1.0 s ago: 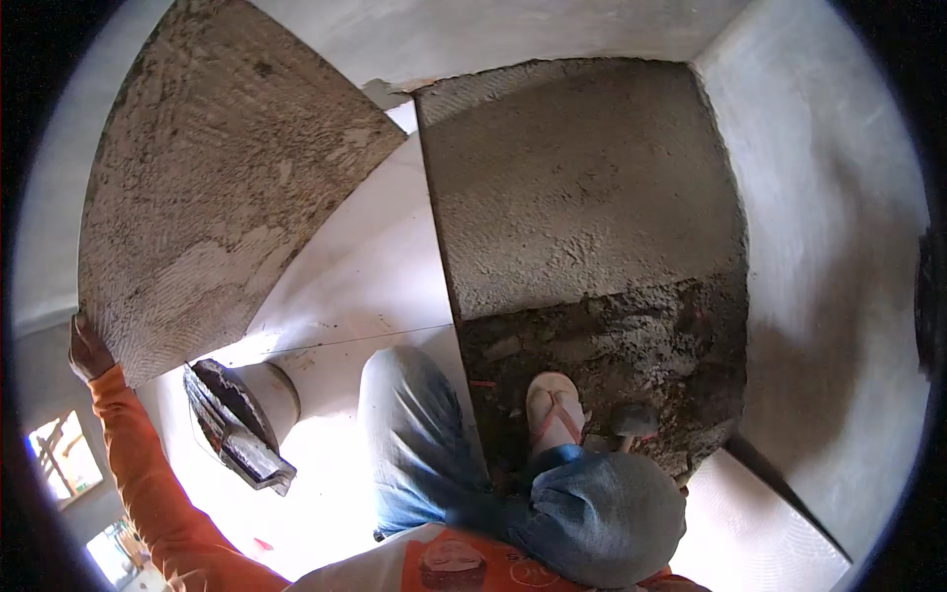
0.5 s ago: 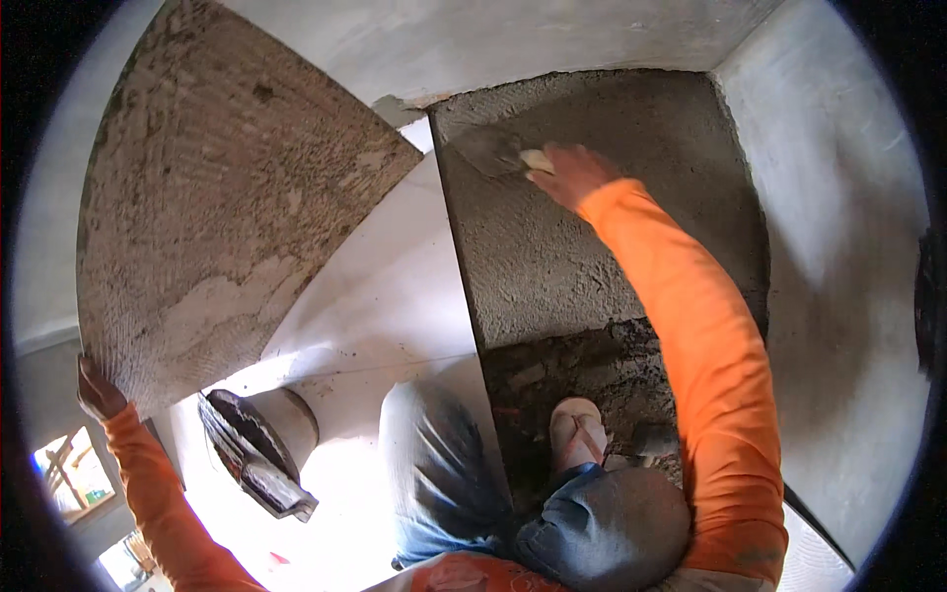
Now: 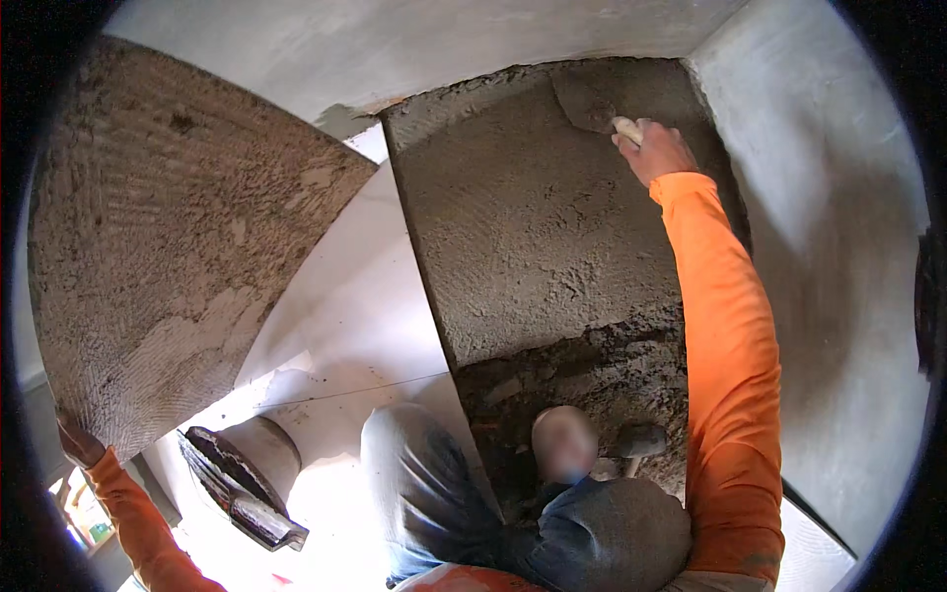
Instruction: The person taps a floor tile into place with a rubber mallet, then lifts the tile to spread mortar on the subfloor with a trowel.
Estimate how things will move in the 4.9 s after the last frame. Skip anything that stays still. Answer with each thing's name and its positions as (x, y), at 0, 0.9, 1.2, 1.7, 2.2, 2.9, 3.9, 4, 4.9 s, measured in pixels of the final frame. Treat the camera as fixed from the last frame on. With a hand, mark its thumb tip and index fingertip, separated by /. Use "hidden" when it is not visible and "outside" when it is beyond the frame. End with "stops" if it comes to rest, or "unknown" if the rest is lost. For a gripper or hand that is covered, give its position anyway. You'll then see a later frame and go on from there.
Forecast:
large floor tile with mortar-coated back: (175, 237) (165, 260) (159, 263) (170, 245) (180, 234) (172, 231) stops
steel trowel with wooden handle: (596, 110) (632, 110) (685, 94) (573, 109) (619, 104) (512, 130) (504, 99) (514, 135) (540, 158)
left hand: (61, 413)/(61, 400) (68, 407)/(64, 397) (65, 406)/(61, 396) (63, 412)/(63, 399) (65, 411)/(66, 398) (64, 410)/(67, 399) (60, 430)/(61, 418) (61, 434)/(61, 418) (59, 420)/(59, 407)
right hand: (612, 140)/(626, 130) (663, 135)/(679, 137) (680, 118)/(693, 124) (589, 149)/(603, 144) (614, 140)/(625, 134) (548, 169)/(560, 150) (561, 115)/(534, 99) (577, 142)/(545, 131) (595, 178)/(571, 158)

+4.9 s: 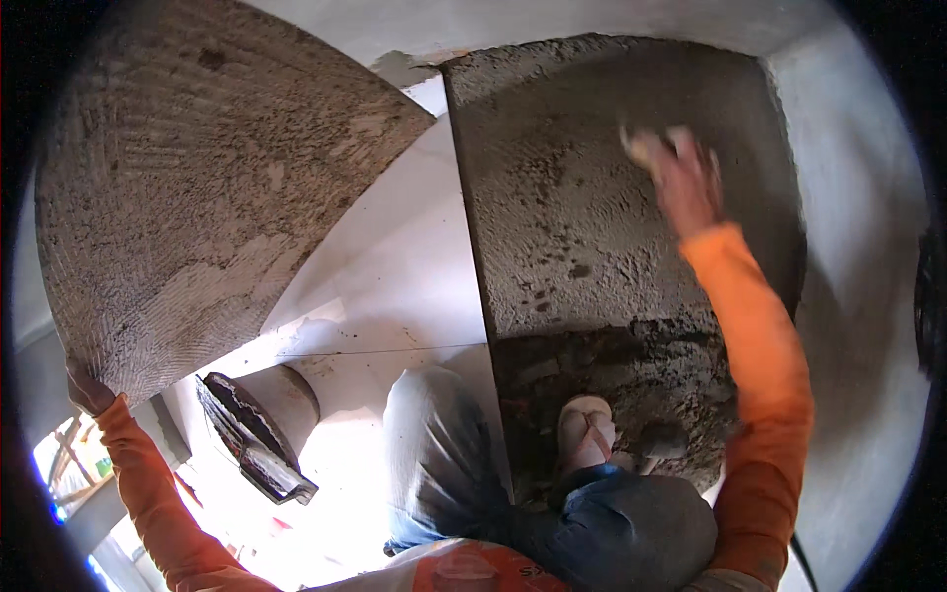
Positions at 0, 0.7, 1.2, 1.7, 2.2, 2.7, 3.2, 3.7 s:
large floor tile with mortar-coated back: (204, 175) (206, 175) (208, 180) (219, 177) (220, 226) (176, 271) (193, 269) (214, 357)
steel trowel with wooden handle: (610, 133) (592, 189) (633, 383) (666, 373) hidden hidden hidden hidden
left hand: (73, 363)/(75, 350) (68, 338)/(75, 331) (69, 324)/(74, 312) (80, 301)/(86, 287) (88, 313)/(94, 309) (90, 371)/(100, 359) (112, 407)/(140, 378) (134, 413)/(140, 388)
right hand: (665, 164)/(642, 139) (645, 236)/(630, 215) (676, 416)/(674, 395) (659, 434)/(670, 414) (702, 456)/(714, 445) unknown

